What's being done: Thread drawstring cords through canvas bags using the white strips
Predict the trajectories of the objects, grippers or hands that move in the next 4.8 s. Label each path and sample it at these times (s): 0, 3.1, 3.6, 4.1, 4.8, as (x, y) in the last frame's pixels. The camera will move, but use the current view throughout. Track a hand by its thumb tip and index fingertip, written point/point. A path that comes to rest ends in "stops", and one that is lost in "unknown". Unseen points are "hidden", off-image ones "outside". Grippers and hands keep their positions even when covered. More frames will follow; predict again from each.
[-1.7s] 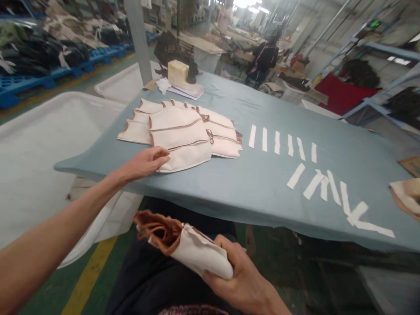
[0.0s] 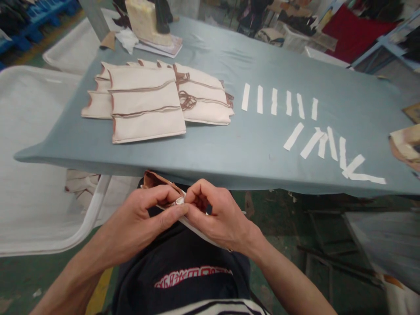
cream canvas bag with brown lining: (184, 214) hidden (220, 201) (213, 209) (199, 228)
white fabric strip: (245, 96) (249, 94) (246, 159) (215, 186) (198, 179)
right hand: (174, 212)/(189, 208) (238, 110)/(241, 113) (235, 169)/(241, 185) (229, 200)/(235, 213) (188, 183)/(187, 191)

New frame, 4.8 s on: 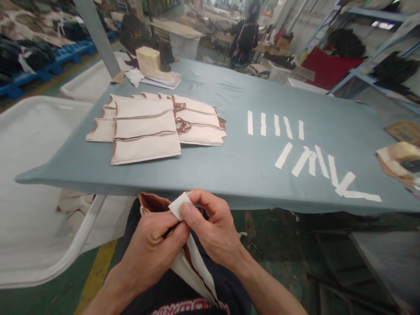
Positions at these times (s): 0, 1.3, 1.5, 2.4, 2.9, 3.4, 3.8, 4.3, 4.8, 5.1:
cream canvas bag with brown lining: (187, 254) (169, 250) (170, 251) (158, 249) (155, 256) (166, 242) (172, 238) (172, 232) stops
white fabric strip: (180, 206) (163, 211) (165, 211) (170, 219) (169, 229) (176, 227) (178, 222) (178, 215) (181, 220) (182, 235)
left hand: (188, 217)/(181, 249) (153, 215)/(171, 225) (158, 214)/(169, 224) (135, 213)/(138, 252) (136, 261)/(138, 274) (163, 218)/(166, 236) (171, 214)/(161, 238) (170, 209)/(164, 230) (172, 222)/(177, 228) (171, 226)/(177, 232)
right hand: (178, 206)/(177, 214) (171, 216)/(165, 217) (171, 219)/(165, 221) (171, 215)/(174, 222) (169, 224)/(172, 232) (167, 227)/(177, 233) (174, 214)/(181, 222) (176, 207)/(181, 215) (173, 216)/(182, 222) (166, 220)/(184, 221)

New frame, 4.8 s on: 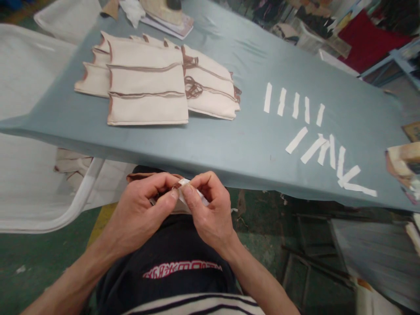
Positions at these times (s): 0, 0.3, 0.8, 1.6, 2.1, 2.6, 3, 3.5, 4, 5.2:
cream canvas bag with brown lining: (177, 201) (175, 203) (187, 220) (179, 229) (177, 221) (175, 220) (180, 215) (182, 219) (188, 224) (165, 237)
white fabric strip: (187, 191) (188, 205) (207, 215) (197, 240) (192, 245) (192, 253) (187, 255) (197, 266) (224, 225) hidden
left hand: (178, 192)/(182, 198) (176, 195)/(182, 202) (185, 197)/(189, 210) (167, 197)/(173, 203) (164, 204)/(186, 208) (170, 209)/(163, 224) (174, 208)/(160, 225) (179, 210)/(162, 225) (181, 215)/(162, 215) (158, 198)/(156, 218)

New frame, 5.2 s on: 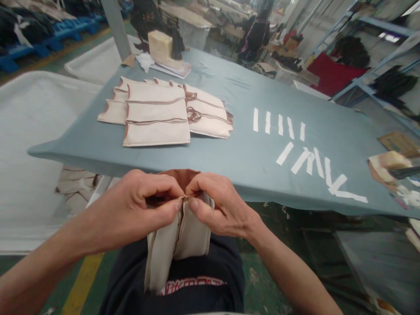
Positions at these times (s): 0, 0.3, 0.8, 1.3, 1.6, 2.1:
cream canvas bag with brown lining: (180, 232) (179, 227) (182, 223) (185, 214) (184, 218) (177, 224)
left hand: (174, 200)/(171, 218) (170, 198)/(169, 215) (168, 191)/(167, 204) (164, 197)/(170, 209) (166, 200)/(181, 200) (170, 205)/(166, 217)
right hand: (185, 201)/(193, 206) (185, 198)/(190, 205) (185, 198)/(187, 202) (186, 200)/(190, 198) (182, 205)/(191, 202) (184, 208)/(188, 216)

